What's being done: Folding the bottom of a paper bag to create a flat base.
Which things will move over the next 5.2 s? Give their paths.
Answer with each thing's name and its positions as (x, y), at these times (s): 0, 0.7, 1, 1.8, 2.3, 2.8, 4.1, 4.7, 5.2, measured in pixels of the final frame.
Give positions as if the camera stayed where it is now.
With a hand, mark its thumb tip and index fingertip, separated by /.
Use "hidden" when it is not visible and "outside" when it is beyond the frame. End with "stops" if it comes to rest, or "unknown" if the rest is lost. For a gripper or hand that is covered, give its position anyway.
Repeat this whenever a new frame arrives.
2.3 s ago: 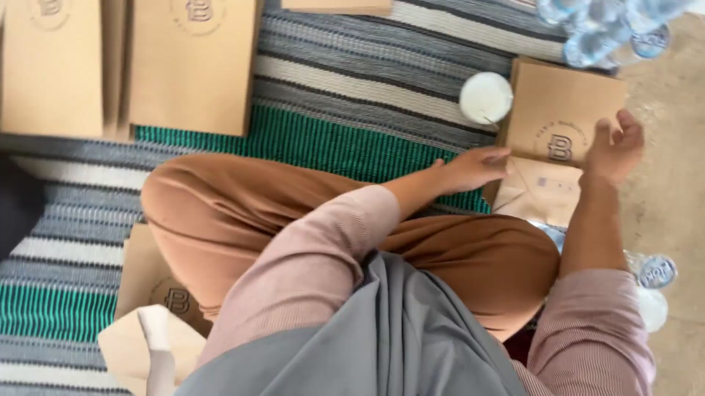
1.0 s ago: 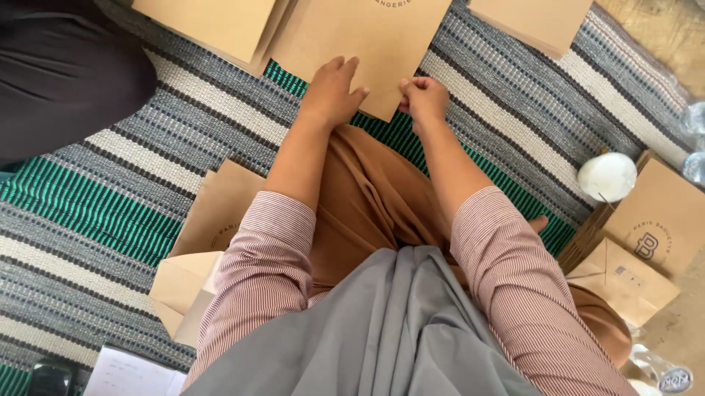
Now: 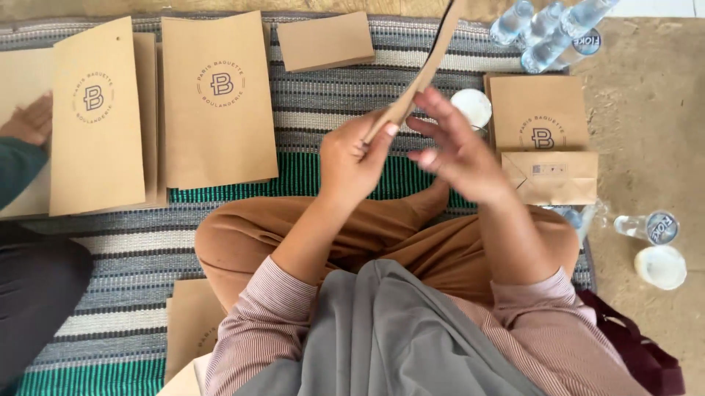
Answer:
brown paper bag with logo: (416, 82) (441, 114) (435, 111) (448, 132) (450, 147) (448, 152) (411, 150) (404, 152) (399, 151)
left hand: (390, 124)/(398, 113) (447, 170)/(442, 115) (447, 179)/(443, 119) (411, 160)/(420, 135) (432, 198)/(411, 196) (440, 211)/(448, 173) (445, 197)/(397, 183) (431, 194)/(367, 171) (433, 189)/(358, 172)
right hand: (421, 155)/(424, 88) (430, 183)/(447, 116) (433, 178)/(449, 121) (513, 120)/(474, 128) (438, 174)/(424, 147) (413, 119)/(385, 182) (377, 194)/(353, 185) (375, 165)/(375, 171) (402, 163)/(385, 168)

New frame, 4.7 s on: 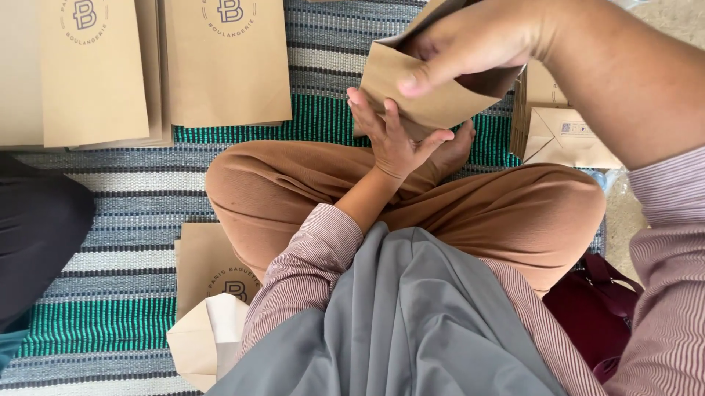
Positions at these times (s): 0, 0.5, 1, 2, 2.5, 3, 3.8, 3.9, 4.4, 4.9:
brown paper bag with logo: (438, 75) (433, 75) (438, 71) (431, 69) (434, 72) (419, 70) (443, 62) (442, 62) (430, 58) (413, 56)
left hand: (452, 137)/(387, 106) (454, 131)/(377, 107) (453, 126)/(394, 103) (451, 123)/(385, 103) (420, 121)/(421, 90) (415, 113)/(415, 84) (407, 116)/(401, 73) (408, 118)/(403, 75) (398, 110)/(394, 57) (394, 103)/(388, 70)
right hand: (404, 91)/(397, 105) (430, 94)/(407, 103) (422, 78)/(397, 86) (408, 65)/(397, 72) (406, 61)/(394, 67) (445, 37)/(467, 10) (427, 119)/(431, 86) (432, 118)/(432, 88) (433, 110)/(429, 83) (431, 103)/(431, 67)

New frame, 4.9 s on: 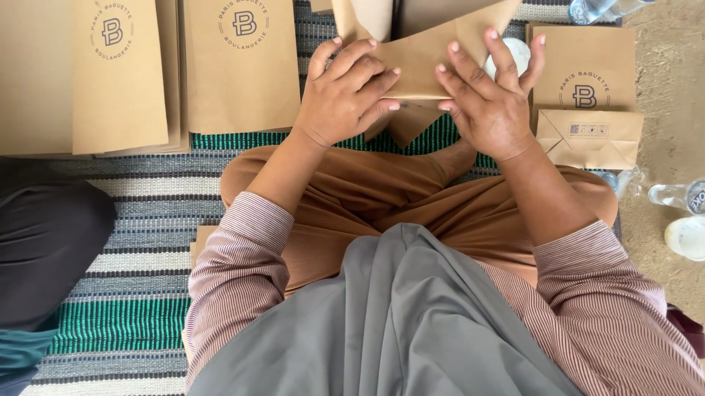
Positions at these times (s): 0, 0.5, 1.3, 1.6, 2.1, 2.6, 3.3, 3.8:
left hand: (401, 102)/(395, 72) (401, 93)/(400, 84) (410, 104)/(404, 86) (410, 101)/(405, 91) (416, 96)/(409, 98) (399, 91)/(407, 97) (384, 77)/(392, 86) (411, 81)/(410, 71)
right hand: (437, 102)/(436, 68) (443, 92)/(436, 82) (425, 95)/(423, 93) (426, 100)/(431, 89) (418, 119)/(433, 80) (435, 112)/(450, 98) (476, 47)/(475, 18) (488, 15)/(482, 6)

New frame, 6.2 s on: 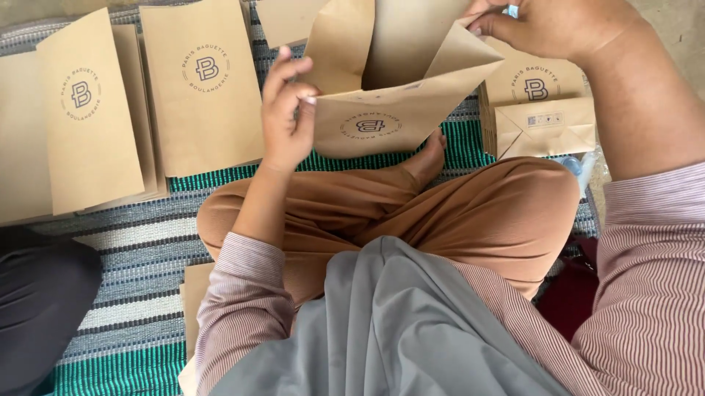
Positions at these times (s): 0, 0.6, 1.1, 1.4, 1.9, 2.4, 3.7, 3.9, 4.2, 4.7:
brown paper bag with logo: (391, 79) (387, 61) (402, 57) (399, 67) (401, 68) (395, 80) (381, 84) (380, 85) (379, 86) (375, 88)
left hand: (310, 92)/(316, 98) (293, 24)/outside (409, 105)/(372, 66) (388, 113)/(362, 81) (394, 136)/(377, 117) (409, 134)/(394, 124) (403, 120)/(393, 131) (402, 122)/(396, 132) (409, 126)/(393, 123) (375, 130)/(372, 123)
right hand: (476, 25)/(466, 23) (446, 59)/(466, 57) (422, 76)/(395, 20) (394, 88)/(375, 81) (387, 82)/(378, 86) (380, 120)/(358, 131) (336, 103)/(351, 123) (331, 98)/(346, 121) (333, 90)/(359, 122) (333, 87)/(358, 127)

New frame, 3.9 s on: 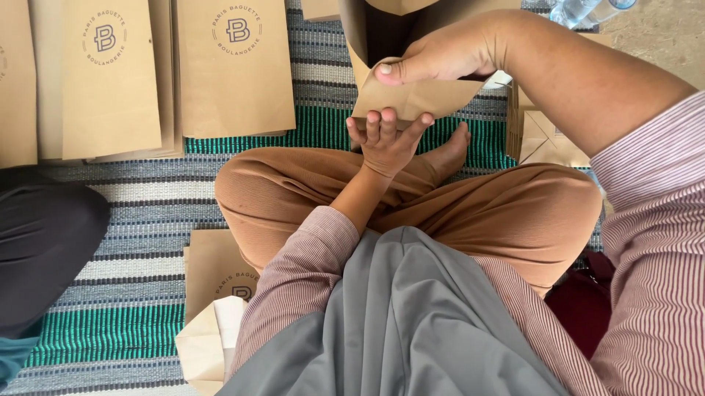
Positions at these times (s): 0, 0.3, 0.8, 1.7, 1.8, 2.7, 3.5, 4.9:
brown paper bag with logo: (421, 68) (419, 69) (417, 70) (417, 68) (422, 70) (444, 59) (449, 55) (447, 53)
left hand: (431, 112)/(427, 119) (439, 116)/(426, 110) (407, 115)/(407, 107) (409, 116)/(415, 86) (411, 105)/(421, 87) (427, 82)/(437, 67) (419, 76)/(431, 47) (415, 83)/(436, 45)
right hand: (376, 72)/(381, 101) (378, 65)/(393, 104) (380, 61)/(393, 109) (465, 115)/(447, 84) (470, 112)/(459, 79) (438, 107)/(437, 77) (447, 77)/(438, 75) (446, 72)/(441, 78)

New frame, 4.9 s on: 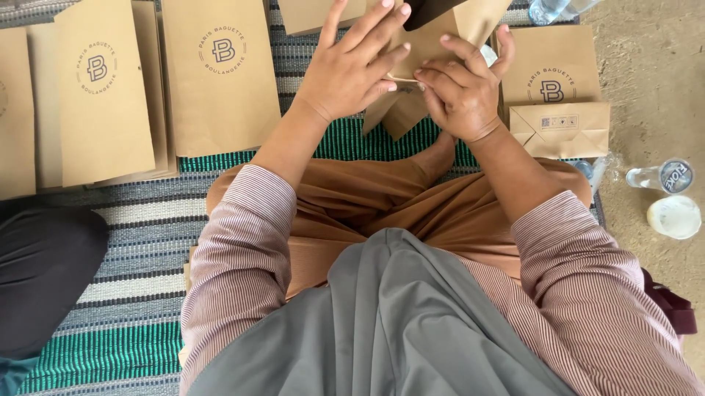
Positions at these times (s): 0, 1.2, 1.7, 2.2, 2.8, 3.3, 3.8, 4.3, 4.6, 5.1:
brown paper bag with logo: (421, 53) (417, 57) (408, 60) (384, 54) (362, 53) (352, 55) (354, 58) (355, 56) (361, 51) (373, 45)
left hand: (395, 85)/(410, 47) (393, 69)/(385, 58) (384, 69)/(376, 66) (341, 51)/(351, 47) (379, 93)/(368, 67) (341, 96)/(326, 65) (353, 97)/(340, 67) (361, 89)/(351, 61) (368, 90)/(368, 65) (385, 90)/(383, 70)
right hand: (422, 72)/(418, 77) (423, 85)/(436, 60) (421, 73)/(427, 64) (444, 35)/(461, 15) (398, 92)/(432, 58) (395, 37)/(372, 28) (386, 65)/(359, 51) (398, 79)/(382, 59) (406, 72)/(395, 68) (412, 73)/(409, 64)

